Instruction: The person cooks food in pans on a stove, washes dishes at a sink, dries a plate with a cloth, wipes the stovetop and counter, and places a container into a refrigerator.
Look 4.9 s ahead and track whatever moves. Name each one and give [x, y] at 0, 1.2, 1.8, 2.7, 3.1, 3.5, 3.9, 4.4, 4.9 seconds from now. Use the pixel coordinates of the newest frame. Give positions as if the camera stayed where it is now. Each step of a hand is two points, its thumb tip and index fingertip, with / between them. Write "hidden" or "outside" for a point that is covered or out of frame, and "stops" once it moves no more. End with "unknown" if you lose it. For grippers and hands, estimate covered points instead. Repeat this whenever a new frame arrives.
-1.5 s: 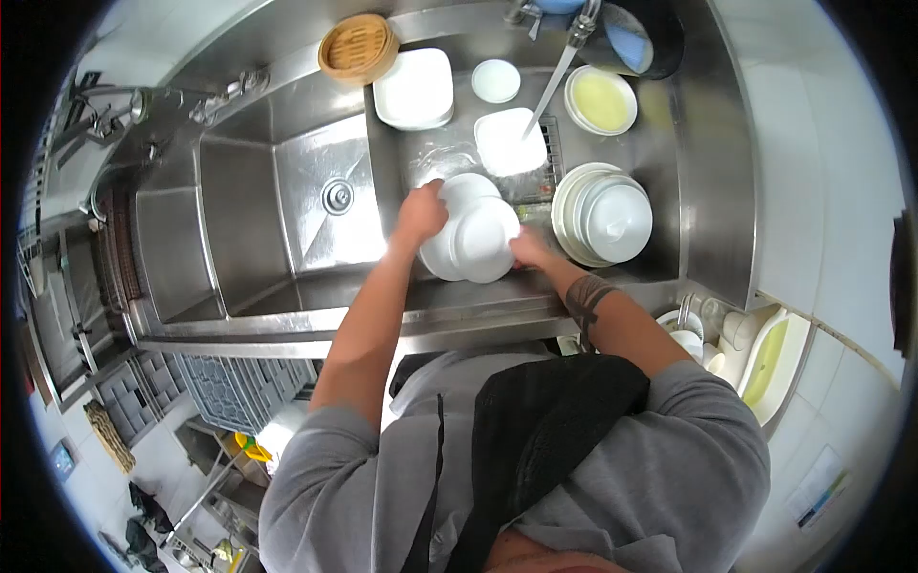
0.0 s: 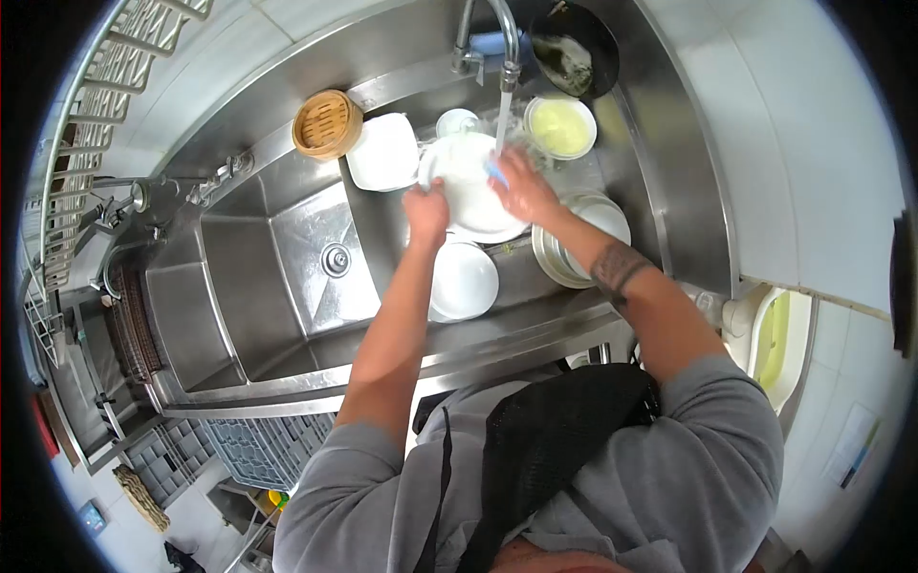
large round white plate: [473, 186] [506, 193] [517, 155] [483, 158] [497, 139] [479, 146] [484, 151] [488, 169] [484, 150]
blue sponge: [496, 170] hidden [557, 62] stops
left hand: [440, 177]/[436, 177] [464, 189]/[453, 199] [523, 127]/[521, 109] [454, 126]/[431, 139] [499, 157]/[483, 132] [510, 168]/[496, 144] [416, 144]/[445, 144] [518, 110]/[504, 98] [452, 108]/[438, 125]
right hand: [490, 181]/[494, 161] [482, 172]/[472, 153] [562, 40]/[562, 33] [490, 140]/[485, 136] [526, 121]/[522, 124] [497, 108]/[492, 118] [503, 97]/[506, 101] [514, 125]/[504, 127] [507, 132]/[500, 135]

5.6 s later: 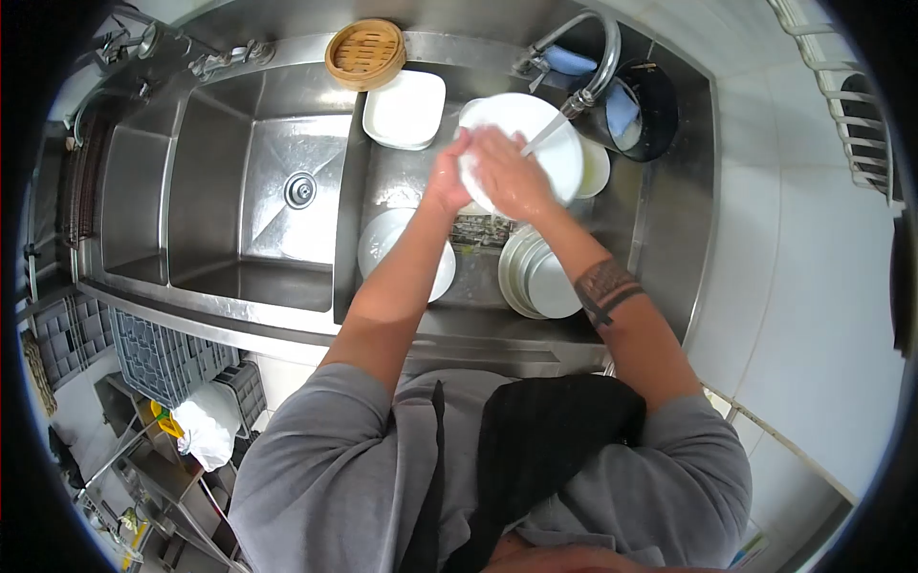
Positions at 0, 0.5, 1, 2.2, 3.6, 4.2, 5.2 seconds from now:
large round white plate: [522, 153] [535, 183] [422, 251] [252, 550] [319, 565] outside outside
left hand: [469, 129]/[497, 129] [545, 169]/[554, 174] [433, 255]/[472, 244] [268, 556]/[256, 554] [327, 571]/[331, 569] outside outside
right hand: [481, 170]/[476, 143] [543, 84]/[540, 82] [536, 139]/[539, 136] [109, 411]/[106, 404] outside outside outside

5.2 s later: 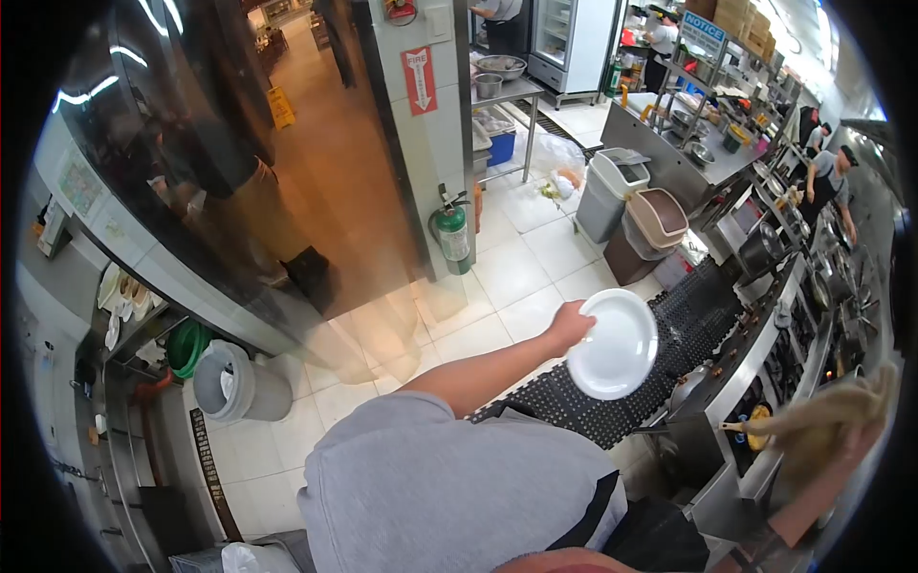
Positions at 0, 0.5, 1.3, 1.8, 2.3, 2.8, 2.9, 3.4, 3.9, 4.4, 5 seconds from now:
large round white plate: [611, 344] [652, 289] [750, 300] [685, 313] [676, 344] [698, 314] [700, 304] [675, 357] [711, 307] [728, 369] [743, 347]
tan cloth: [825, 427] [683, 316] [765, 354] [719, 413] [705, 353] [713, 364] [705, 353] [689, 392] [689, 366] [752, 387] [748, 375]
left hand: [595, 320]/[598, 311] [653, 286]/[657, 284] [715, 270]/[718, 264] [665, 277]/[669, 273] [662, 314]/[667, 313] [677, 289]/[682, 284] [679, 281]/[685, 276] [683, 335]/[689, 335] [683, 268]/[692, 270] [712, 334]/[732, 319] [723, 325]/[735, 324]
right hand: [780, 391]/[790, 376] [643, 338]/[665, 306] [786, 338]/[788, 325] [772, 363]/[758, 370] [716, 355]/[714, 366] [693, 399]/[702, 409] [701, 402]/[707, 412] [718, 349]/[728, 343] [734, 350]/[740, 342] [766, 373]/[765, 365] [793, 362]/[795, 358]

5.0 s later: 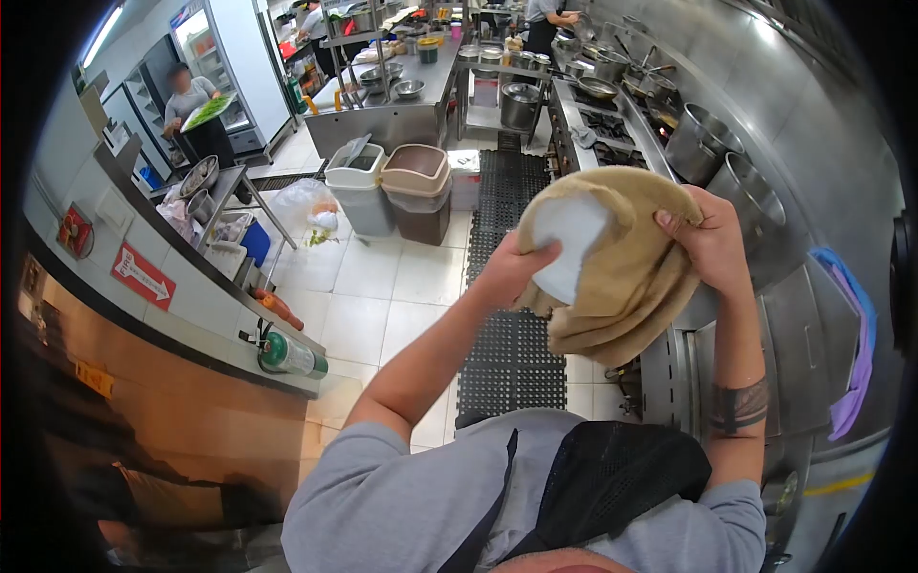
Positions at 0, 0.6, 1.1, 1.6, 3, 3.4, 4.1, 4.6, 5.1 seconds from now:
large round white plate: [595, 244] [574, 279] [614, 328] [630, 270] [601, 324] [610, 218] [611, 252] [625, 220] [630, 259]
tan cloth: [624, 261] [615, 289] [616, 316] [633, 283] [592, 306] [626, 235] [634, 224] [648, 259] [650, 329]
left hand: [557, 244]/[565, 224] [518, 258]/[543, 247] [587, 310]/[586, 299] [594, 257]/[594, 227] [578, 302]/[597, 272] [545, 205]/[542, 194] [574, 230]/[577, 218] [544, 239]/[541, 237] [591, 244]/[591, 242]
right hand: [659, 214]/[657, 205] [635, 248]/[630, 230] [631, 304]/[623, 287] [671, 266]/[663, 236] [622, 306]/[614, 291] [659, 242]/[656, 231] [652, 241]/[643, 218] [675, 239]/[669, 232] [623, 310]/[612, 303]

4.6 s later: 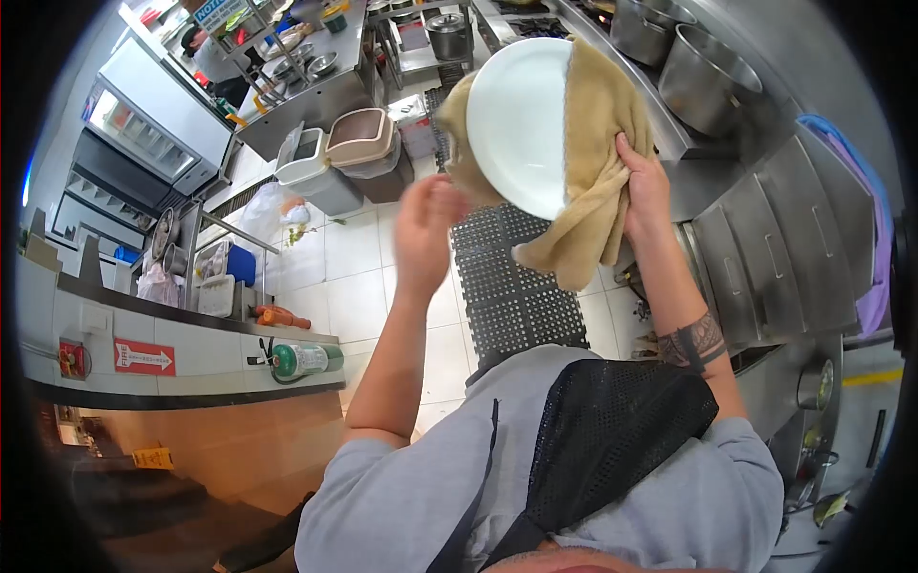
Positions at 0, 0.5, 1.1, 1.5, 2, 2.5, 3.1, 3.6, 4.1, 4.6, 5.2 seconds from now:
large round white plate: [545, 129] [561, 174] [548, 197] [533, 216] [496, 173] [426, 105] [375, 40] [338, 38] stops
tan cloth: [595, 165] [624, 244] [620, 255] [883, 367] [830, 107] hidden hidden hidden hidden hidden hidden
left hand: [445, 187]/[450, 182] [514, 169]/[519, 164] [513, 181]/[516, 179] [508, 195]/[508, 198] [468, 160]/[468, 167] [396, 106]/[401, 111] [356, 66]/[362, 74] [356, 97]/[361, 106] [353, 136]/[352, 143] [405, 105]/[405, 111] [351, 246]/[349, 250]
right hand: [621, 133]/[613, 127] [577, 235]/[567, 226] [686, 269]/[677, 244] unknown

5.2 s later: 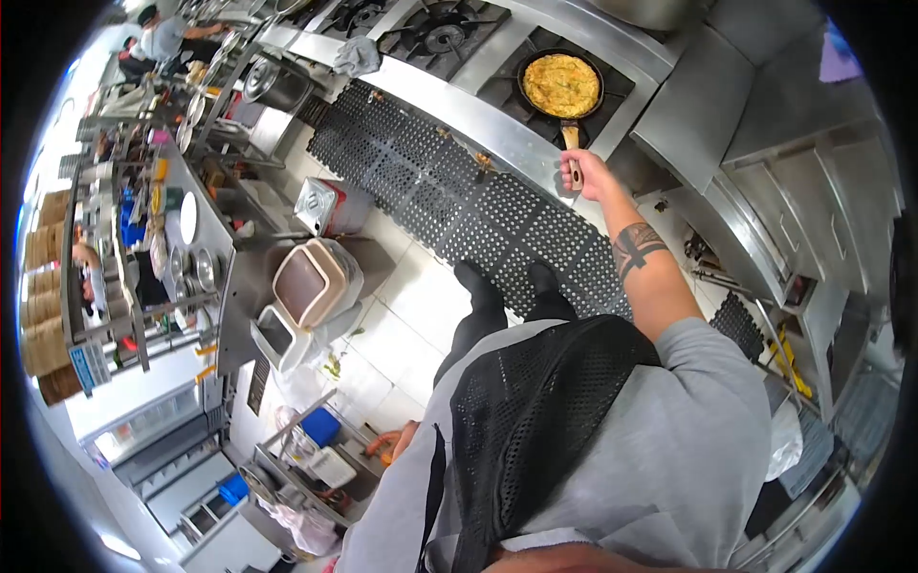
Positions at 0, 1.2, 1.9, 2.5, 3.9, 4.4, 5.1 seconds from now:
frying pan with omelette: [561, 86] [124, 120] [412, 243] [574, 73] hidden hidden hidden
left hand: [424, 424]/[425, 424] [505, 462]/[502, 459] [484, 471]/[488, 470] [393, 389]/[399, 386] [315, 466]/[322, 464] [258, 414]/[264, 412] [291, 394]/[295, 401]
right hand: [564, 155]/[561, 162] [124, 245]/[221, 180] [454, 294]/[475, 307] [550, 125]/[551, 152] [206, 466]/[215, 474] [246, 409]/[253, 404] [302, 371]/[302, 358]

